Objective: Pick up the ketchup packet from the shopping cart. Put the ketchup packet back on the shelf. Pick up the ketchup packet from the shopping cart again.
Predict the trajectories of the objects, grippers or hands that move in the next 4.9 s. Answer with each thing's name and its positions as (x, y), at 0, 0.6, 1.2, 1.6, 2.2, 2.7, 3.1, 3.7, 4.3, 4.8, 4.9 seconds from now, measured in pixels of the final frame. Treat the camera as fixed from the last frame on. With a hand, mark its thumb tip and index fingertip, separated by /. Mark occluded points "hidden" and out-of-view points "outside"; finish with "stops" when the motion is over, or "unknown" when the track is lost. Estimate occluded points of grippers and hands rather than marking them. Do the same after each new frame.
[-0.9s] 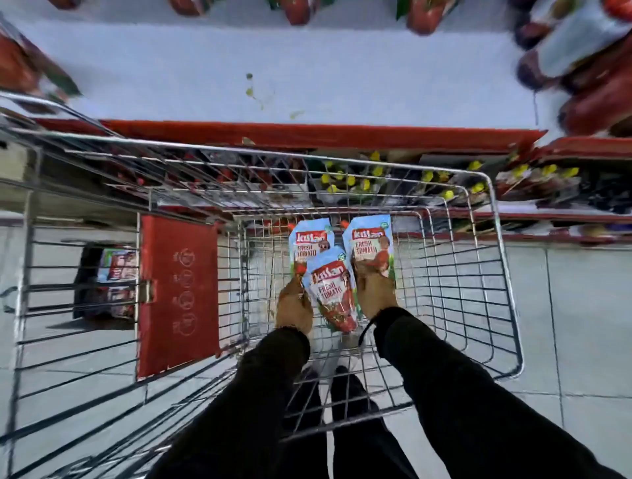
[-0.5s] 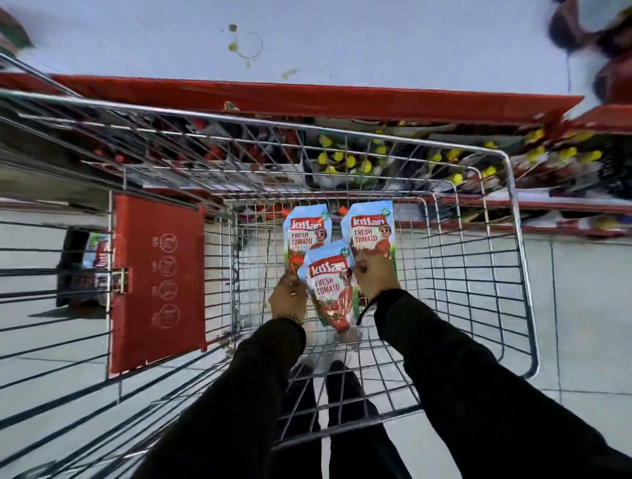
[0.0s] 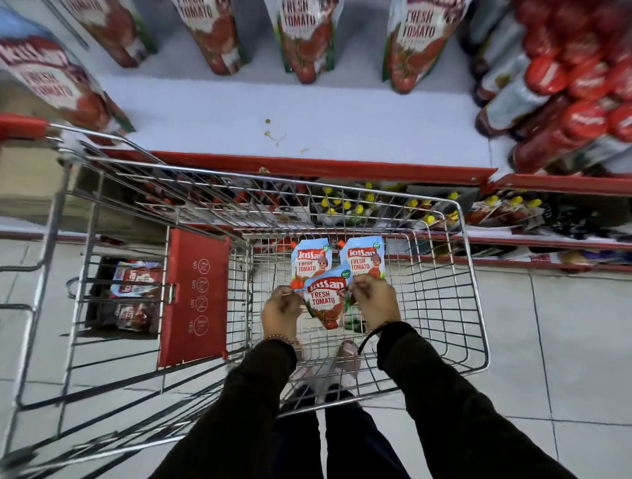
Kissan tomato ketchup pouch: (326, 297) (247, 176) (190, 98) (191, 109) (184, 108) stops
Kissan tomato ketchup pouch: (311, 261) (311, 261) (311, 261) (311, 261) (311, 261) (311, 261) (311, 270) (312, 263) (313, 169) (310, 97) (306, 108)
left hand: (298, 302)/(299, 298) (178, 164)/(186, 156) (116, 68)/(122, 67) (128, 91)/(137, 89) (206, 196)/(195, 172) (288, 277)/(285, 266) (291, 272)/(293, 270) (286, 264)/(285, 265) (268, 170)/(269, 161) (260, 87)/(262, 83) (260, 100)/(260, 96)
right hand: (351, 288)/(347, 287) (281, 162)/(274, 154) (216, 83)/(215, 81) (212, 97)/(208, 89) (280, 189)/(279, 182) (333, 275)/(335, 270) (330, 267)/(331, 268) (336, 262)/(337, 262) (355, 174)/(358, 165) (349, 103)/(354, 103) (346, 111)/(350, 110)

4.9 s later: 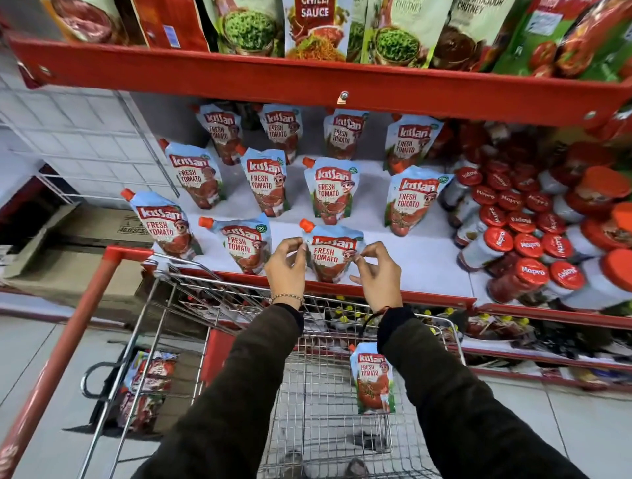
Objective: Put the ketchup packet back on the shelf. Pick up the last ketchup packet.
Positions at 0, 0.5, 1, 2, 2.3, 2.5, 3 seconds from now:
Kissan tomato ketchup pouch: (372, 378) (372, 378) (372, 378) (372, 377) (381, 366) (392, 349) (439, 264)
left hand: (300, 246)/(300, 242) (304, 254)/(299, 242) (342, 323)/(340, 310) (351, 382)/(353, 382) (357, 369)/(355, 367) (365, 352)/(363, 348) (401, 259)/(407, 260)
right hand: (360, 256)/(363, 257) (356, 264)/(355, 255) (381, 324)/(381, 315) (395, 384)/(393, 383) (406, 375)/(404, 373) (420, 360)/(417, 354) (466, 274)/(472, 273)

